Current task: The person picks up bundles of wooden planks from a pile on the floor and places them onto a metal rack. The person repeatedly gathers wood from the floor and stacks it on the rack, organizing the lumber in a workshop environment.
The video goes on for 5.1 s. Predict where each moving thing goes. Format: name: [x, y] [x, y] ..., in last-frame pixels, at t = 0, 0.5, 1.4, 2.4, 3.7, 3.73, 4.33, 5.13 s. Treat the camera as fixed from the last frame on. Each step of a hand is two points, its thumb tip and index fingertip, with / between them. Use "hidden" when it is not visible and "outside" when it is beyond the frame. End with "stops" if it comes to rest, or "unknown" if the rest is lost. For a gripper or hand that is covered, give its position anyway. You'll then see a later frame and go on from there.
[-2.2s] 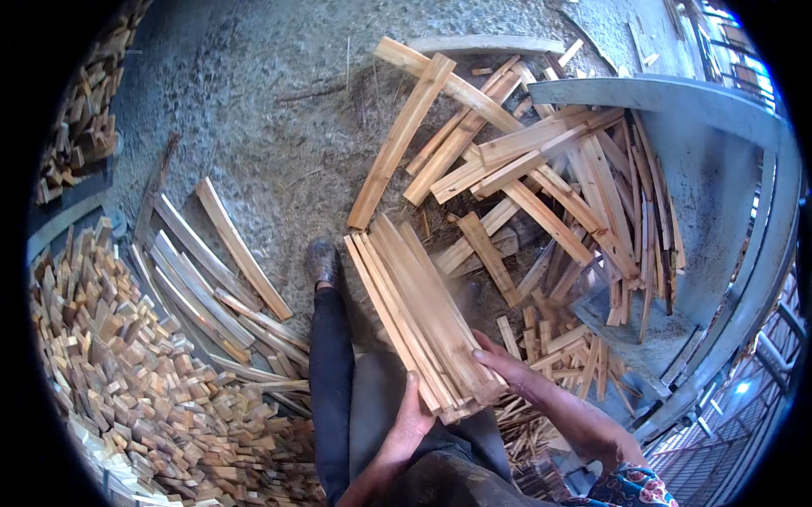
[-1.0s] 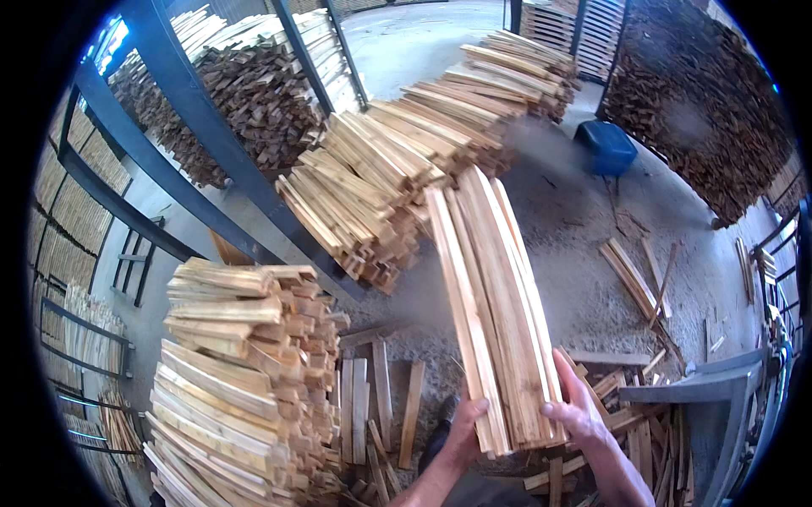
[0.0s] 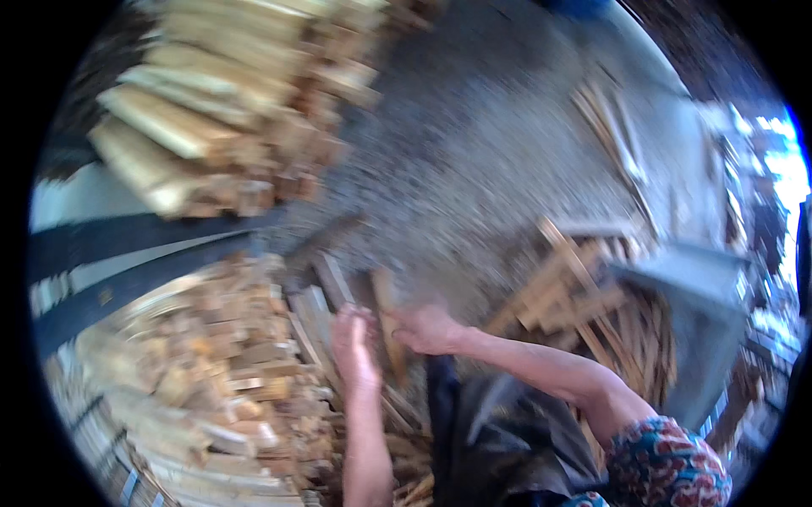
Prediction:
bundle of orange-tinted wooden planks: hidden hidden hidden [563, 299] [532, 387] [531, 387] [513, 390] [511, 387]
tan wooden plank: [527, 294] [527, 294] [535, 286] [577, 303] hidden hidden hidden hidden
short tan wooden plank: [554, 363] [554, 363] [551, 346] hidden hidden hidden hidden hidden
orange-striped wooden plank: [586, 335] [586, 335] [586, 335] [586, 335] [586, 335] [586, 335] [586, 335] [520, 381]
left hand: [356, 320]/[350, 309] [444, 334]/[439, 321] [487, 315]/[482, 308] [577, 302]/[567, 274] [539, 398]/[517, 388] [538, 399]/[517, 389] [519, 416]/[505, 406] [522, 416]/[493, 399]
right hand: [396, 340]/[387, 318] [510, 395]/[508, 387] [545, 383]/[552, 372] [578, 311]/[565, 307] [552, 408]/[539, 408] [552, 408]/[539, 408] [561, 367]/[571, 352] [542, 376]/[543, 368]

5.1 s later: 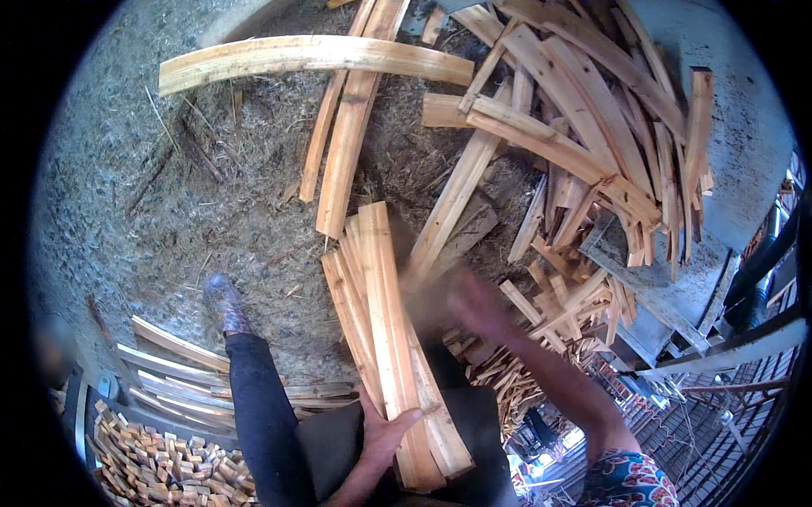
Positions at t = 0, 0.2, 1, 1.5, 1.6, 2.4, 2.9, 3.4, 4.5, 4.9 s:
bundle of orange-tinted wooden planks: [392, 349] [390, 343] [394, 346] [391, 328] [393, 328] [399, 332] [388, 334] [393, 336] [423, 365] hidden
long pale wooden plank: [317, 53] [317, 53] [317, 53] [317, 53] [317, 53] [303, 83] [480, 325] [390, 324] hidden hidden
wide knotted wooden plank: [354, 108] [354, 108] [354, 108] [354, 108] [354, 108] [348, 146] [511, 265] [432, 326] hidden hidden
orange-striped wooden plank: [395, 345] [393, 343] [406, 343] [414, 325] [414, 327] [416, 329] [418, 326] [424, 377] hidden hidden
thin pale wooden slat: [464, 177] [473, 185] [508, 241] hidden hidden hidden hidden hidden hidden hidden
left hand: [419, 413]/[370, 382] [413, 410]/[367, 381] [419, 409]/[377, 384] [419, 410]/[376, 379] [422, 411]/[375, 380] [418, 406]/[380, 382] [385, 388]/[382, 371] [409, 406]/[375, 374] [439, 408]/[394, 360] unknown
right hand: [445, 305]/[450, 277] [451, 198]/[467, 196] [525, 286]/[523, 284] [416, 382]/[421, 342] [403, 268]/[416, 233] [378, 64]/[372, 73] [518, 257]/[512, 241] [412, 339]/[433, 304] [515, 406]/[484, 372] unknown

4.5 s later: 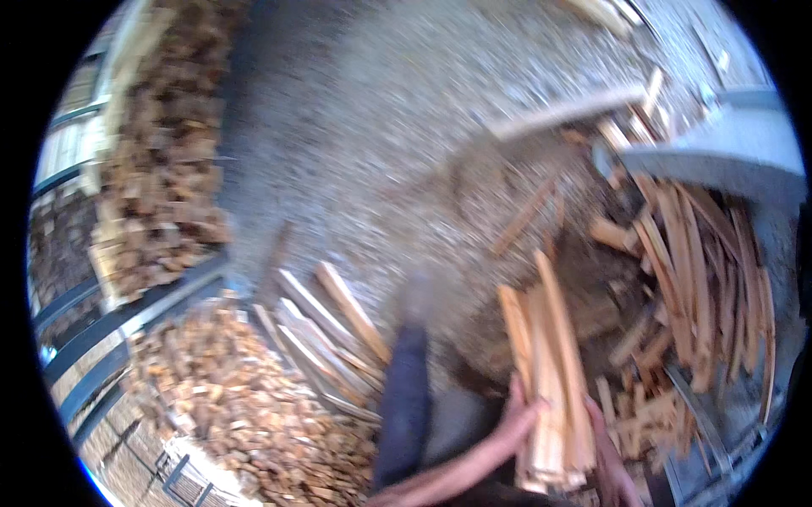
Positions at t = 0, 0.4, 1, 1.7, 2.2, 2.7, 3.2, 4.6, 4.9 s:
bundle of orange-tinted wooden planks: [548, 374] [397, 341] [40, 269] hidden hidden hidden hidden hidden hidden
narrow wooden plank: hidden hidden hidden hidden hidden [729, 299] [623, 347] [609, 377] [629, 377]
bunch of thin wood scraps: hidden hidden hidden hidden hidden hidden hidden [697, 372] [696, 390]
left hand: [548, 400]/[526, 372] [445, 469]/[392, 361] [48, 282]/[58, 284] [436, 362]/[443, 333] [605, 439]/[610, 425] [563, 415]/[561, 399] [631, 408]/[623, 390] [609, 417]/[602, 412] [628, 407]/[622, 407]
right hand: [592, 408]/[576, 396] outside/[499, 399] unknown

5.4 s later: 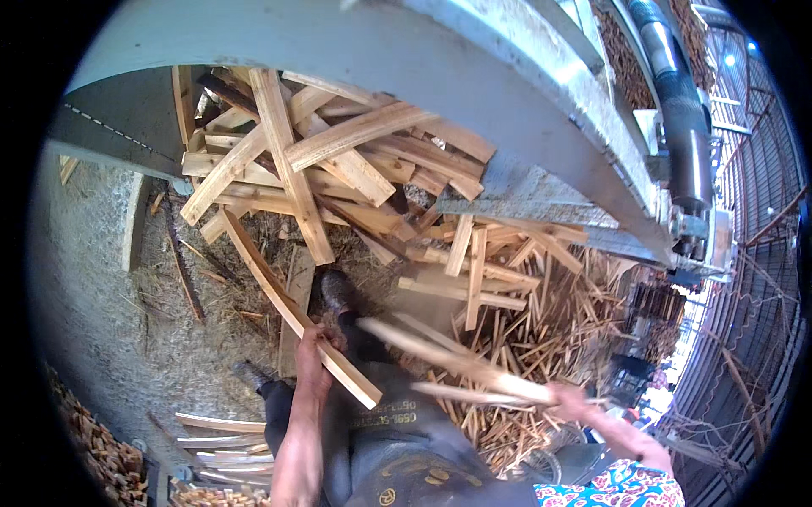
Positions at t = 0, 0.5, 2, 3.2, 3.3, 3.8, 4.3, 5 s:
narrow wooden plank: [294, 314] [284, 325] [264, 234] [255, 346] [258, 342] hidden hidden hidden
flat tan wooden plank: hidden hidden [257, 149] [257, 149] [257, 149] [259, 171] [270, 300] [257, 290]
left hand: [319, 326]/[318, 323] [317, 341]/[315, 337] [294, 258]/[274, 256] [295, 339]/[290, 338] [307, 340]/[294, 341] [286, 300]/[256, 306] [285, 296]/[288, 295] [267, 289]/[253, 279]
right hand: [545, 410]/[543, 389] [422, 270]/[429, 247] [417, 148]/[423, 103] [271, 323]/[269, 307] [274, 324]/[266, 311] [301, 169]/[299, 145] [311, 142]/[303, 117] [527, 307]/[528, 292]

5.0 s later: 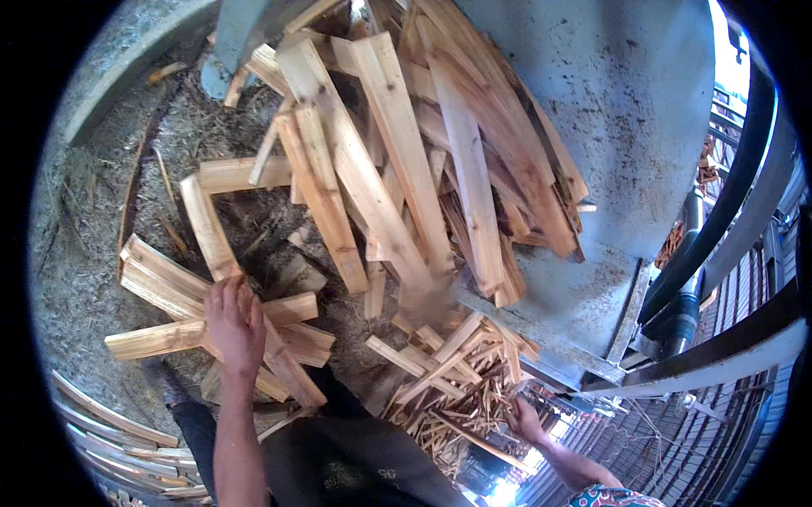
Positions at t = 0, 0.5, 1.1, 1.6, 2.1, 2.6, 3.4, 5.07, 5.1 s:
flat tan wooden plank: [241, 298] [224, 309] [232, 312] [232, 312] [232, 312] [232, 312] [232, 312] hidden hidden
bundle of wide wooden planks: [368, 177] [368, 177] [376, 181] [339, 210] [328, 208] [326, 213] [253, 413] [194, 343] [195, 343]
left hand: [258, 306]/[245, 282] [284, 356]/[274, 336] [336, 225]/[317, 218] [289, 231]/[306, 236] [298, 233]/[297, 229] [340, 250]/[310, 234] [330, 474]/[313, 431] [182, 380]/[179, 372] [179, 378]/[176, 373]
right hand: [506, 412]/[509, 400] [461, 245]/[483, 217] [491, 170]/[510, 147] [432, 237]/[445, 203] [410, 251]/[412, 222] [384, 257]/[394, 227] [401, 501]/[378, 421] [345, 263]/[353, 244] [377, 254]/[388, 236]

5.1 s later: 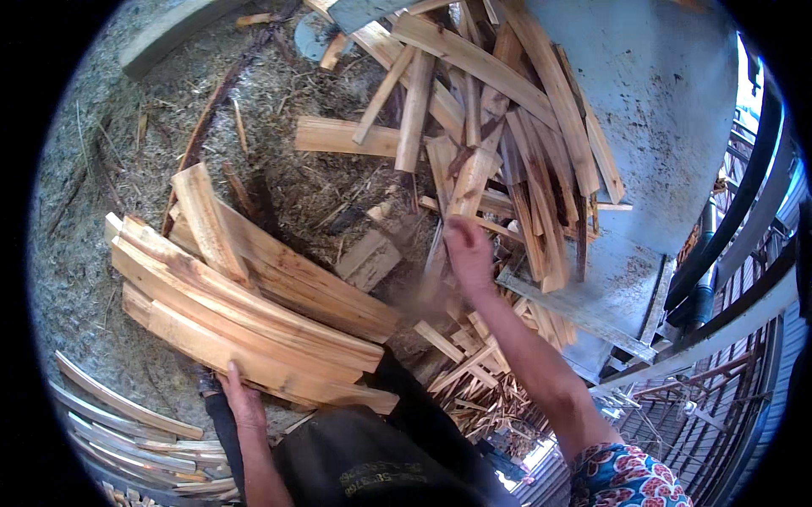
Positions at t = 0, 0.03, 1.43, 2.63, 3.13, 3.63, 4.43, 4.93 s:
bundle of wide wooden planks: [247, 319] [248, 319] [256, 325] [272, 308] [272, 308] [272, 308] [279, 315] [294, 305]
reddish-brown wooden plank: hidden hidden [460, 274] [323, 303] [295, 289] stops
wide pale wooden plank: [480, 66] [480, 66] [480, 66] [480, 66] [474, 166] [272, 355] [244, 336] [272, 315]
left hand: [227, 361]/[219, 353] [224, 359]/[215, 354] [258, 360]/[263, 351] [306, 377]/[278, 358] [345, 380]/[318, 358] [323, 343]/[316, 326] [250, 358]/[221, 361] [291, 291]/[254, 254]
right hand: [435, 238]/[441, 221] [463, 233]/[471, 217] [408, 301]/[414, 274] [372, 335]/[358, 279] [441, 182]/[441, 144] [440, 171]/[486, 108] [370, 376]/[364, 345] [470, 195]/[474, 194]

